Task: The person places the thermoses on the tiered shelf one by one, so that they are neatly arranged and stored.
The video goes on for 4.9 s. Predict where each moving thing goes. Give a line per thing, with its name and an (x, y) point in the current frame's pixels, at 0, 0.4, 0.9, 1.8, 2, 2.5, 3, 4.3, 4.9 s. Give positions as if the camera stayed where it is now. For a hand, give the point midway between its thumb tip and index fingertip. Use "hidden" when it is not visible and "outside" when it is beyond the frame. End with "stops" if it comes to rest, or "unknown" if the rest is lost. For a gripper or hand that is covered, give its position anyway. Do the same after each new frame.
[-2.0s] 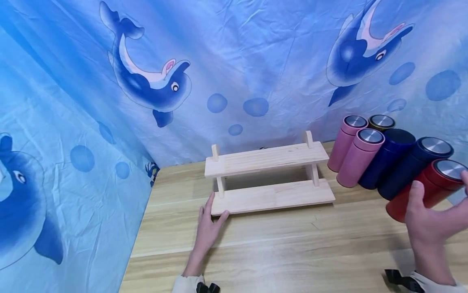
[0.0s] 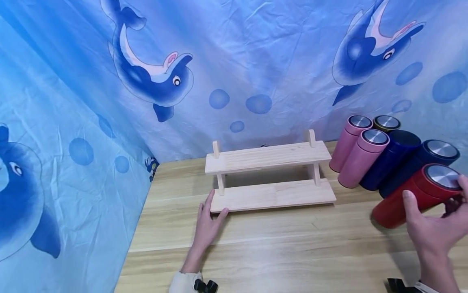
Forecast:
red thermos: (415, 196) (391, 187) (358, 164) (293, 138) (281, 134) (256, 132) (244, 132) (232, 132) (232, 132)
right hand: (433, 185) (407, 174) (371, 148) (296, 114) (283, 110) (251, 109) (238, 110) (223, 113) (238, 126)

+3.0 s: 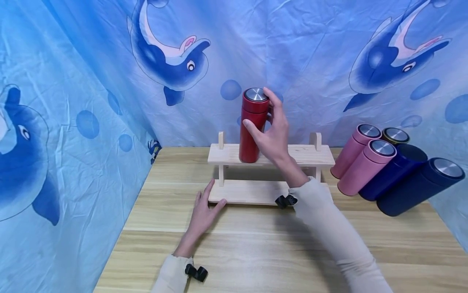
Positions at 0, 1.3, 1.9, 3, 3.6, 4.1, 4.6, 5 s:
red thermos: (252, 126) (240, 126) stops
matte navy thermos with silver top: (419, 187) (419, 187) (419, 187) (419, 187) (419, 187) (419, 187) (429, 195) (425, 196)
right hand: (251, 103) (235, 104) (249, 120) (335, 152) (416, 145) (457, 155) (442, 164) (435, 168)

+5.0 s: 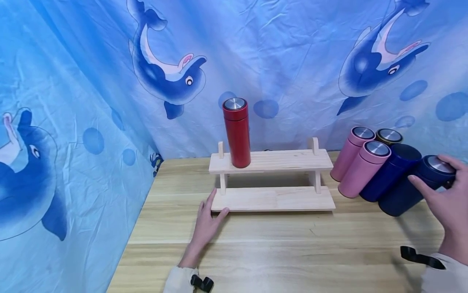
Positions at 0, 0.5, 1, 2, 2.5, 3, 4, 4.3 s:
matte navy thermos with silver top: (415, 186) (416, 188) (428, 188) (359, 161) (326, 145) (300, 139) (278, 131) (276, 131)
right hand: (430, 165) (431, 166) (450, 162) (370, 134) (330, 117) (299, 110) (273, 105) (271, 105)

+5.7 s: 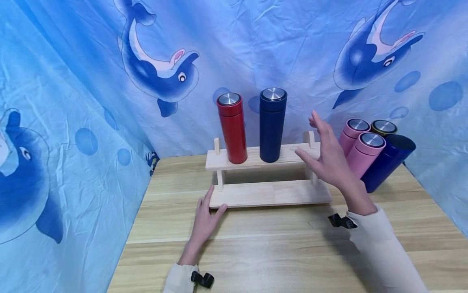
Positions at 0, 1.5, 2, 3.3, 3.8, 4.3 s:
glossy blue thermos with dark top: (385, 164) (385, 164) (383, 163) (385, 162) (360, 144) (333, 131)
right hand: (302, 132) (398, 147) (394, 150) (402, 148) (375, 126) (345, 113)

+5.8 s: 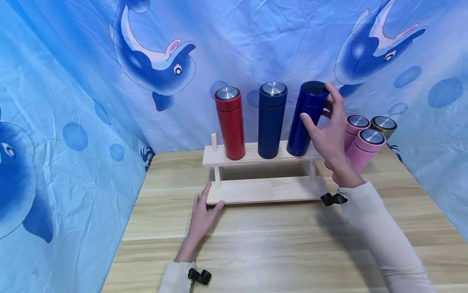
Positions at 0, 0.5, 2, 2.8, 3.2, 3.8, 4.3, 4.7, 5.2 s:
right hand: (313, 97) (317, 100) (356, 132) (375, 140) (369, 144) (366, 145) stops

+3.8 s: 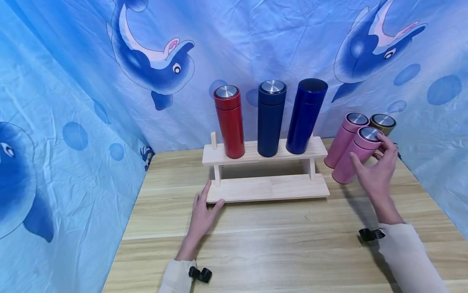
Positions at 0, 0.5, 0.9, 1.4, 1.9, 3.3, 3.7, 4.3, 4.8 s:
pink thermos: (356, 155) (356, 156) (358, 158) (352, 158) (329, 160) (257, 166) (243, 165) (237, 168) (235, 168)
right hand: (365, 143) (366, 143) (367, 146) (364, 147) (339, 147) (256, 154) (239, 152) (230, 157) (229, 160)

